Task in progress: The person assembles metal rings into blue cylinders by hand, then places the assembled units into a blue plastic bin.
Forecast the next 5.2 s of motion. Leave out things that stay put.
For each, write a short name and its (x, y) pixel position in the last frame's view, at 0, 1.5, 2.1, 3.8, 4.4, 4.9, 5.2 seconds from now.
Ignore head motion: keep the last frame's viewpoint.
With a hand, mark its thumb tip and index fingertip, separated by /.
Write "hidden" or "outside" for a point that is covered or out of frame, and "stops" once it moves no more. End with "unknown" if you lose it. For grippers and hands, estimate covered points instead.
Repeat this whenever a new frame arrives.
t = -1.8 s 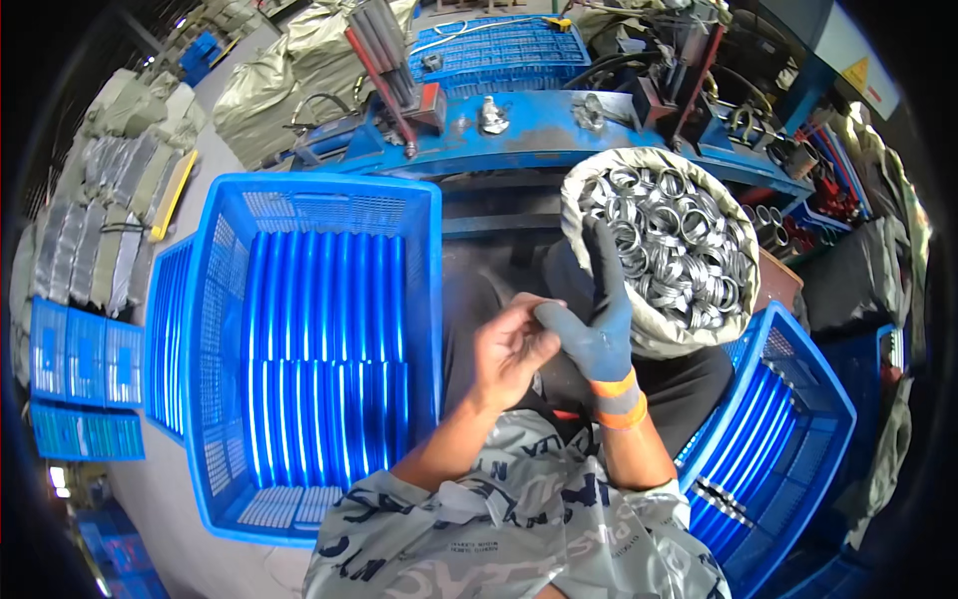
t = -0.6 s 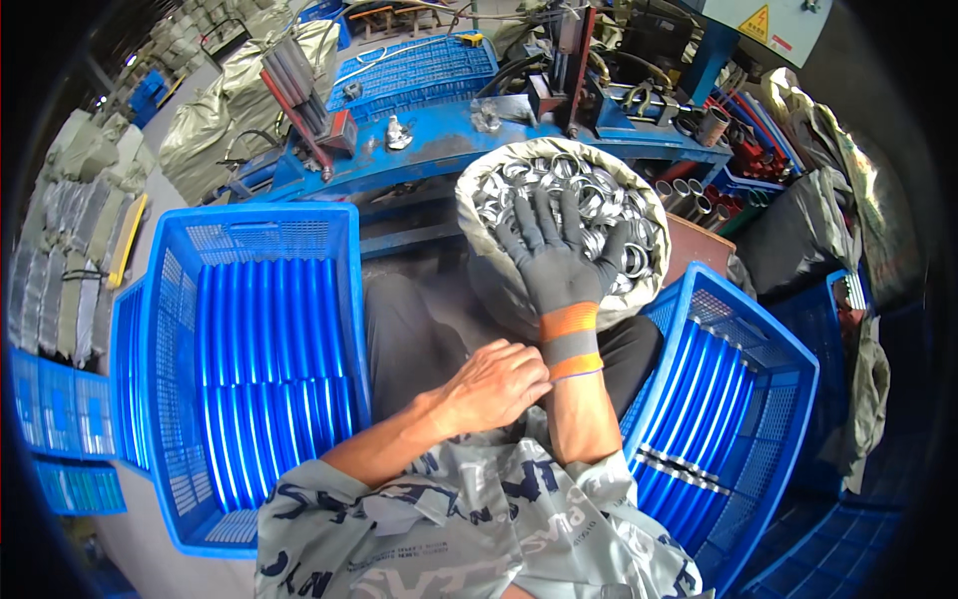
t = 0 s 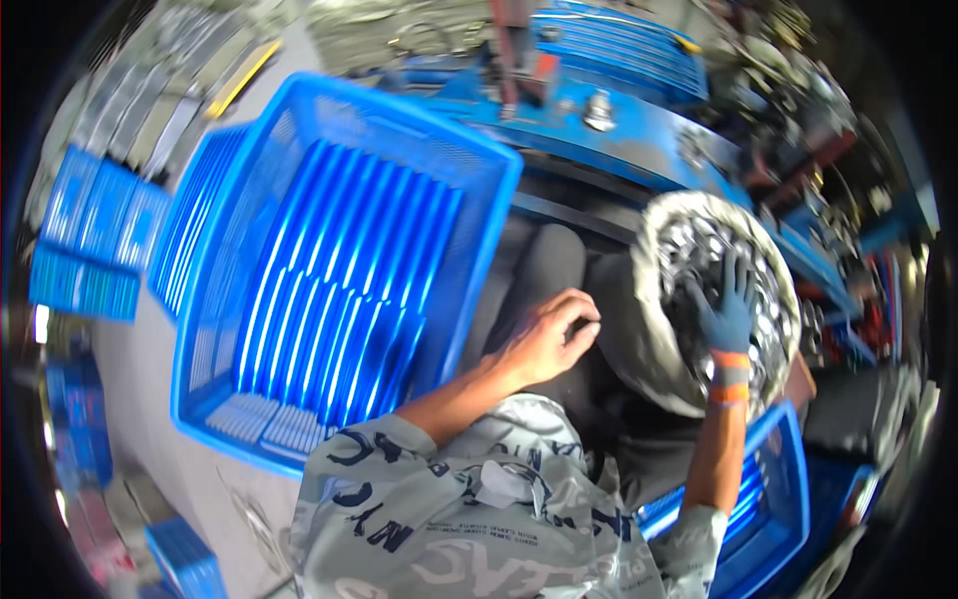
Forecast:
blue metal tube: hidden (363, 240) (436, 144) (548, 250) (544, 243) (547, 250) (552, 239)
silver metal ring: hidden hidden (725, 338) (398, 149) (377, 163) (381, 161) (406, 167)
silver metal ring: hidden hidden hidden (673, 329) (654, 328) (654, 322) (647, 296)
left hand: (589, 327)/(585, 314) (376, 265)/(365, 241) (422, 219)/(408, 171) (519, 228)/(535, 206) (506, 223)/(521, 198) (520, 233)/(530, 207) (520, 221)/(539, 207)
right hand: (692, 284)/(727, 250) (675, 309)/(689, 271) (713, 337)/(715, 333) (695, 353)/(687, 327) (655, 353)/(695, 310) (656, 354)/(689, 303) (659, 331)/(691, 291)

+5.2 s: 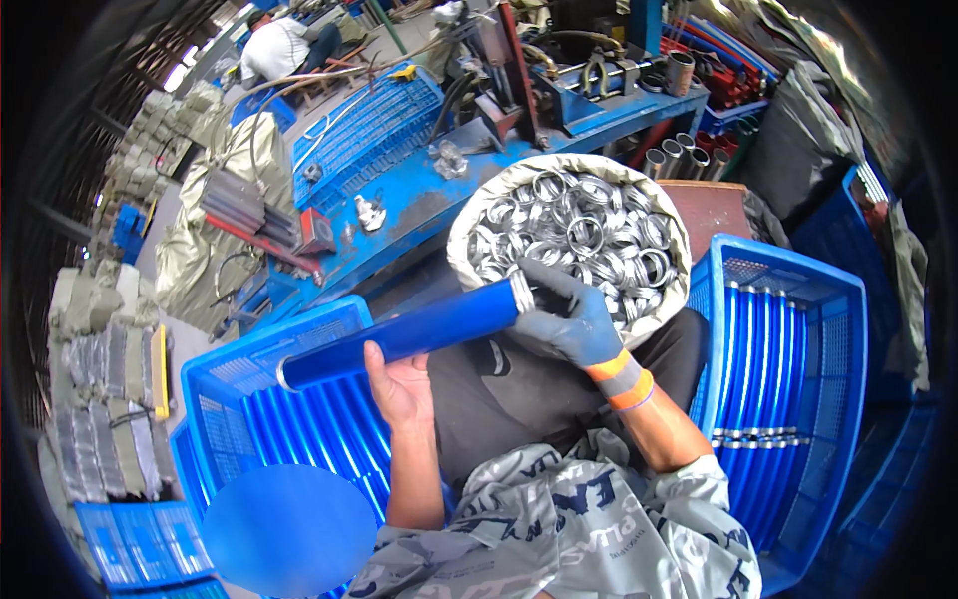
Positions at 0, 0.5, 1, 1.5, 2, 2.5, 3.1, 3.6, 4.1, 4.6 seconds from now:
blue metal tube: (407, 332) (411, 205) (401, 176) (413, 165) stops
blue metal tube: hidden hidden hidden (345, 404) (336, 389) (413, 345) (436, 332) (363, 337) (402, 331) (395, 334)
silver metal ring: (284, 374) (314, 259) (328, 228) (340, 213) stops
silver metal ring: (521, 292) (512, 159) (488, 137) (491, 124) stops
silver metal ring: hidden hidden hidden hidden hidden (532, 283) (539, 270) (228, 332) (273, 369) (262, 381)
left hand: (372, 345)/(383, 319) (394, 211)/(409, 205) (393, 172)/(407, 181) (361, 382)/(336, 386) (354, 414)/(335, 418) (387, 382)/(379, 336) (409, 376)/(389, 331) (358, 350)/(354, 315) (361, 340)/(377, 312) (364, 344)/(369, 317)
right hand: (523, 323)/(530, 264) (566, 302)/(576, 252) (561, 298)/(562, 252) (590, 276)/(577, 242) (587, 278)/(587, 266) (543, 312)/(532, 271) (557, 288)/(557, 222) (583, 254)/(593, 208) (586, 274)/(557, 231) (551, 300)/(543, 288)

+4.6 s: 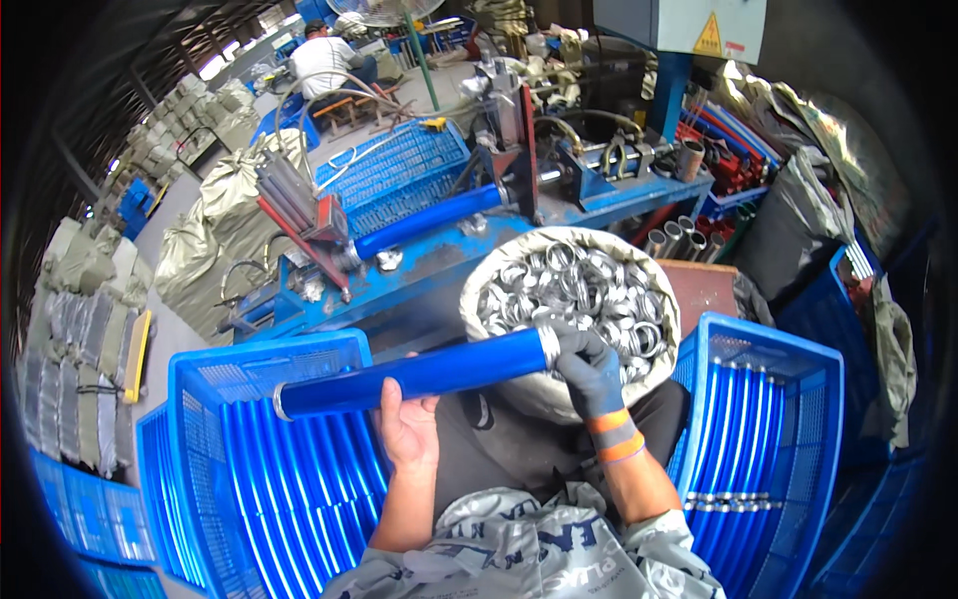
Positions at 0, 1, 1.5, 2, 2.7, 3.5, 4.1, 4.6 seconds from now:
blue metal tube: (428, 219) (428, 219) (403, 218) (749, 249) (762, 299) (797, 491) (778, 431) hidden
blue metal tube: (416, 376) (363, 332) (303, 356) (413, 207) (418, 220) (423, 213) (435, 211) (435, 211)
silver metal ring: (353, 252) (353, 252) (331, 238) (795, 93) (773, 168) (825, 423) (790, 373) hidden
silver metal ring: (503, 195) (503, 195) (482, 193) (642, 356) (696, 425) (746, 474) (765, 494) hidden
silver metal ring: (280, 401) (294, 390) (266, 430) (325, 253) (340, 264) hidden hidden (352, 240)
silver metal ring: (548, 346) (472, 307) (381, 323) (508, 184) (503, 200) hidden hidden hidden
left hand: (388, 381)/(392, 358) (335, 360)/(359, 343) (286, 388)/(304, 372) (407, 205)/(408, 217) (412, 212)/(426, 229) (407, 206)/(420, 226) (384, 295)/(387, 310) (367, 400)/(360, 413)
right hand: (558, 358)/(552, 348) (464, 229)/(467, 199) (443, 214)/(434, 189) (705, 309)/(707, 264) (745, 354)/(730, 342) (767, 534)/(798, 525) (761, 446)/(769, 439) (672, 337)/(693, 300)

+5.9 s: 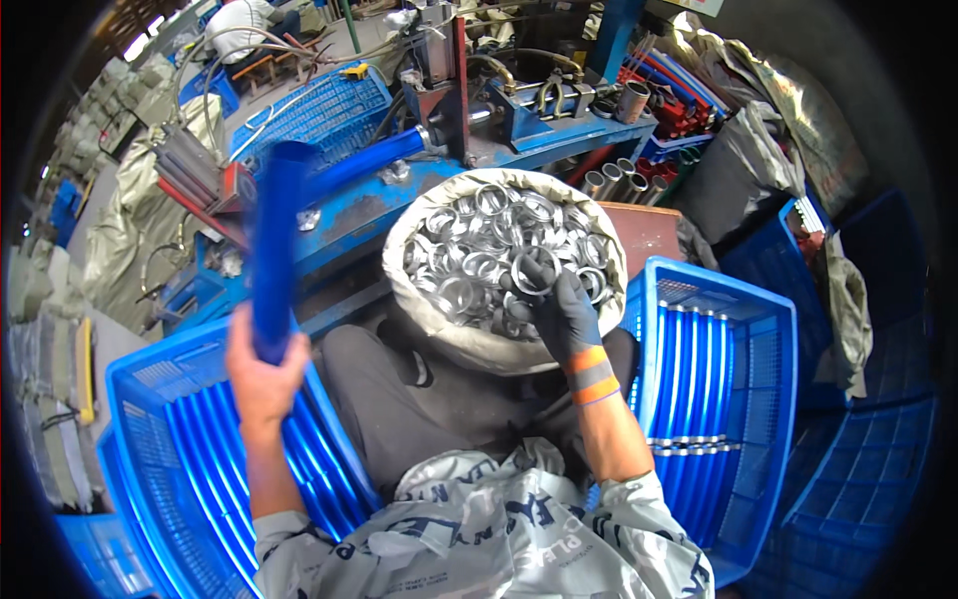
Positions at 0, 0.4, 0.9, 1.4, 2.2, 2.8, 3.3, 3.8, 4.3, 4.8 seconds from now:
blue metal tube: (356, 166) (356, 166) (356, 166) (356, 166) (356, 166) (356, 166) (356, 166) (356, 166) (347, 170) outside
blue metal tube: (275, 262) (380, 330) (379, 356) (373, 355) (364, 363) (262, 358) (328, 341) (307, 318) (269, 278) (324, 161)
silver metal ring: (274, 212) (274, 212) (274, 212) (274, 212) (274, 212) (274, 212) (274, 212) (274, 212) (286, 222) (406, 140)
silver metal ring: (424, 136) (424, 136) (424, 136) (424, 136) (424, 136) (424, 136) (424, 136) (424, 136) (428, 134) (541, 212)
silver metal ring: (534, 271) (514, 313) (507, 315) (500, 316) (270, 325) (115, 330) (203, 396) (189, 364) (183, 319) (236, 214)
silver metal ring: hidden hidden hidden hidden hidden hidden (472, 285) (440, 277) (359, 225) (439, 128)
left hand: (287, 337)/(256, 307) (334, 373)/(331, 316) (332, 393)/(339, 337) (341, 389)/(347, 335) (351, 395)/(348, 345) (284, 363)/(277, 328) (304, 353)/(313, 331) (295, 333)/(303, 312) (249, 306)/(269, 289) (315, 174)/(321, 176)
right hand: (565, 273)/(535, 256) (517, 331)/(524, 273) (519, 335)/(505, 274) (509, 327)/(500, 280) unknown

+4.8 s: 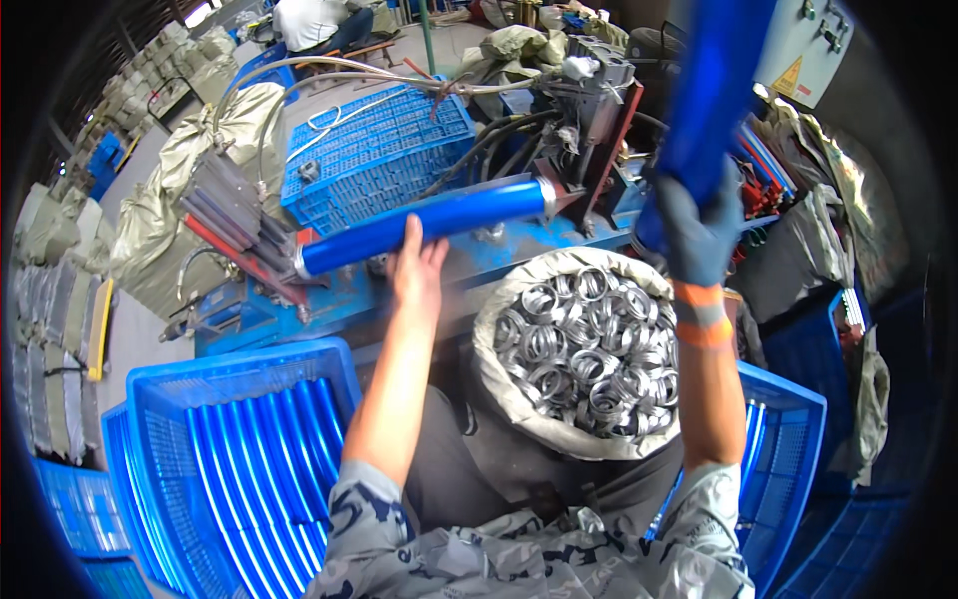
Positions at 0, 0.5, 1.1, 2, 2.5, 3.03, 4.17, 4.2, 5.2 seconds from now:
blue metal tube: (716, 97) (842, 366) (797, 455) (765, 473) (764, 476) hidden hidden hidden hidden
silver metal ring: (599, 216) (916, 241) (827, 402) (790, 426) (789, 430) hidden hidden hidden hidden
silver metal ring: (649, 322) (738, 446) (742, 491) (743, 525) (742, 522) hidden hidden hidden hidden
silver metal ring: (301, 262) (330, 257) hidden hidden hidden (327, 253) stops
silver metal ring: hidden hidden hidden hidden hidden hidden (582, 467) (588, 468) (375, 373)
left hand: (403, 226)/(405, 224) (423, 213)/(430, 225) (364, 314)/(366, 316) (473, 448)/(446, 442) (477, 461)/(448, 449) (377, 457)/(354, 451) (400, 491)/(387, 446) (410, 499)/(402, 453) (437, 526)/(405, 474)
right hand: (656, 179)/(684, 135) (794, 422)/(813, 402) (768, 491)/(794, 483) (752, 467)/(766, 472) (750, 460)/(766, 464) (713, 424)/(728, 392) (611, 480)/(579, 439) (610, 483)/(583, 440) (619, 377)/(628, 326)

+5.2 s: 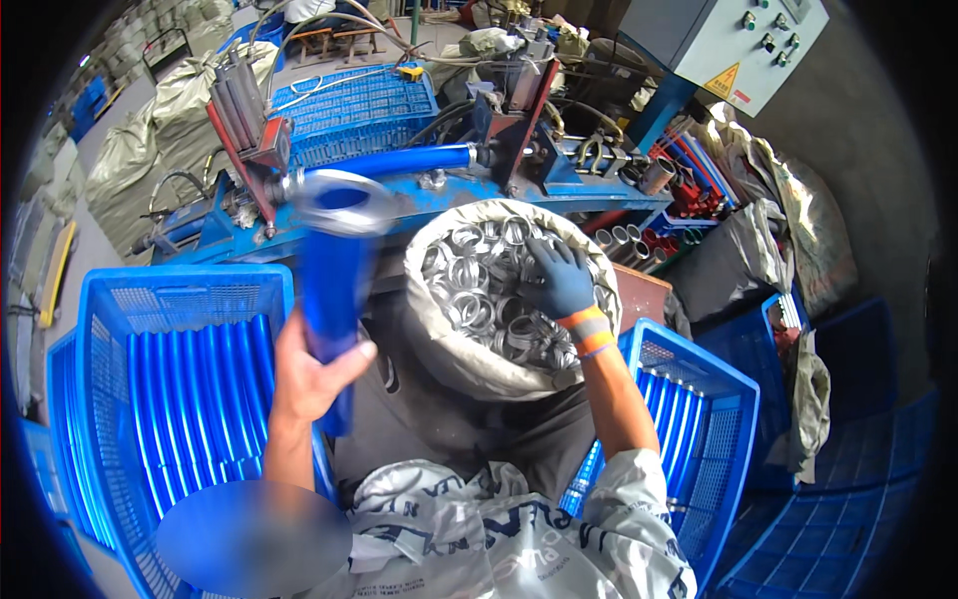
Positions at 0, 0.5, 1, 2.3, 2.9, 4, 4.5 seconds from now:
blue metal tube: (389, 162) (389, 162) (389, 162) (389, 162) (382, 165) (734, 302) (740, 427)
blue metal tube: (332, 307) (363, 325) (344, 320) (274, 279) (275, 271) (375, 170) (366, 167)
silver metal ring: (299, 181) (299, 181) (299, 181) (299, 181) (297, 179) (771, 180) (765, 368)
silver metal ring: (473, 154) (473, 154) (473, 154) (473, 154) (467, 153) (650, 417) hidden
silver metal ring: (343, 202) (222, 325) (200, 338) (160, 305) (184, 308) (283, 187) hidden
silver metal ring: hidden (520, 287) (486, 299) (372, 223) (361, 225) (462, 158) hidden
left hand: (362, 349)/(343, 299) (294, 320)/(323, 301) (294, 318)/(308, 298) (223, 282)/(238, 264) (226, 282)/(247, 265) (368, 158)/(364, 176) (334, 183)/(336, 188)
right hand: (527, 287)/(534, 241) (521, 309)/(524, 297) (485, 323)/(488, 278) (375, 243)/(374, 206) (398, 170)/(406, 137) (711, 349)/(701, 337) (717, 455)/(744, 447)

